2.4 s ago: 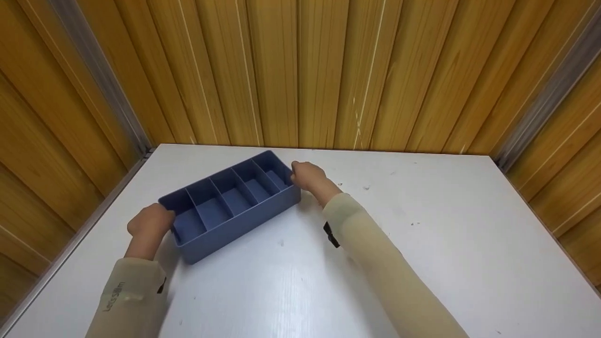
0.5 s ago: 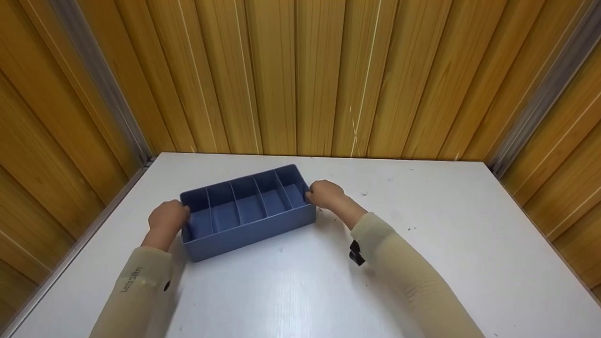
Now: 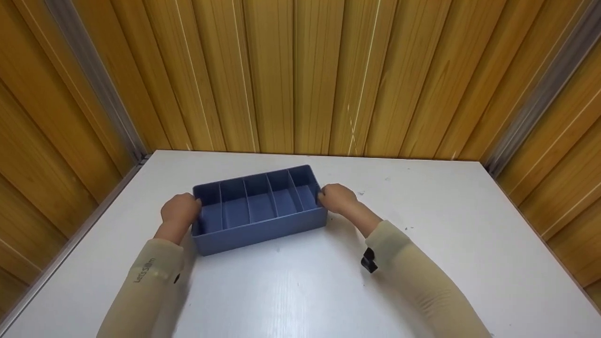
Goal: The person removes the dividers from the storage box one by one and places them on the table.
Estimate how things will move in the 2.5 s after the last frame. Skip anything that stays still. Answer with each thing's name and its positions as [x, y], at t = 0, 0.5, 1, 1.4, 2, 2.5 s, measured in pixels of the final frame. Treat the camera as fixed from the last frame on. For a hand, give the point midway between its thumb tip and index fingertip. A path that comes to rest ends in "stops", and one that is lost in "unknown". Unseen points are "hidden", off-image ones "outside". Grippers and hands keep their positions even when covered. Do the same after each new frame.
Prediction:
blue storage box: [260, 209] [265, 210] [270, 209] [277, 209] [288, 208] [299, 210]
left hand: [200, 211] [207, 207] [213, 204] [220, 202] [232, 199] [243, 198]
right hand: [327, 201] [334, 207] [341, 210] [347, 212] [358, 216] [371, 220]

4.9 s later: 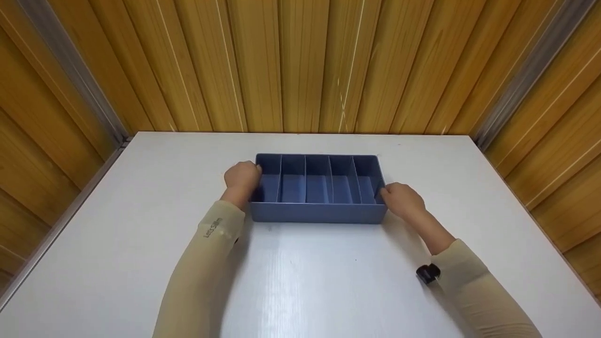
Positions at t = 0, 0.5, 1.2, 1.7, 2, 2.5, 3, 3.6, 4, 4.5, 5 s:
right hand: [392, 199] [391, 199] [391, 198] [371, 185] [363, 186] [363, 186] [363, 185] [363, 185] [362, 183] stops

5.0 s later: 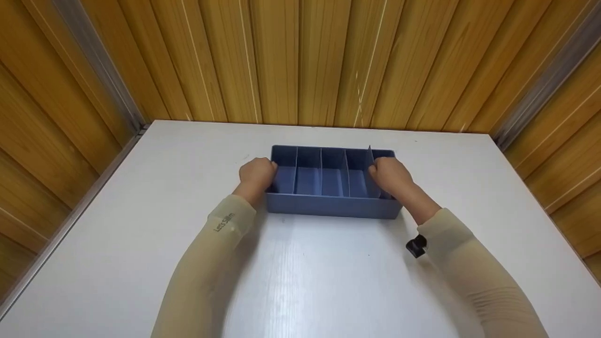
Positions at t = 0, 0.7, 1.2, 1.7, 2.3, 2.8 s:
right hand: [381, 176] [383, 172] [386, 168] [389, 164] stops

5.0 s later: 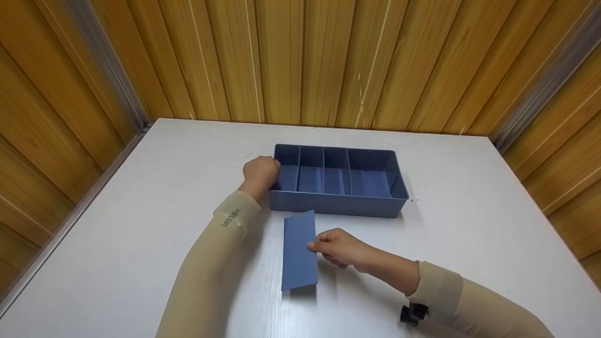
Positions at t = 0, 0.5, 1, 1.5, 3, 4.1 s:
blue plastic divider: [300, 251] [290, 246] [288, 243] [282, 243] stops
right hand: [322, 254] [312, 249] [310, 248] [304, 252] [305, 255] [348, 177]

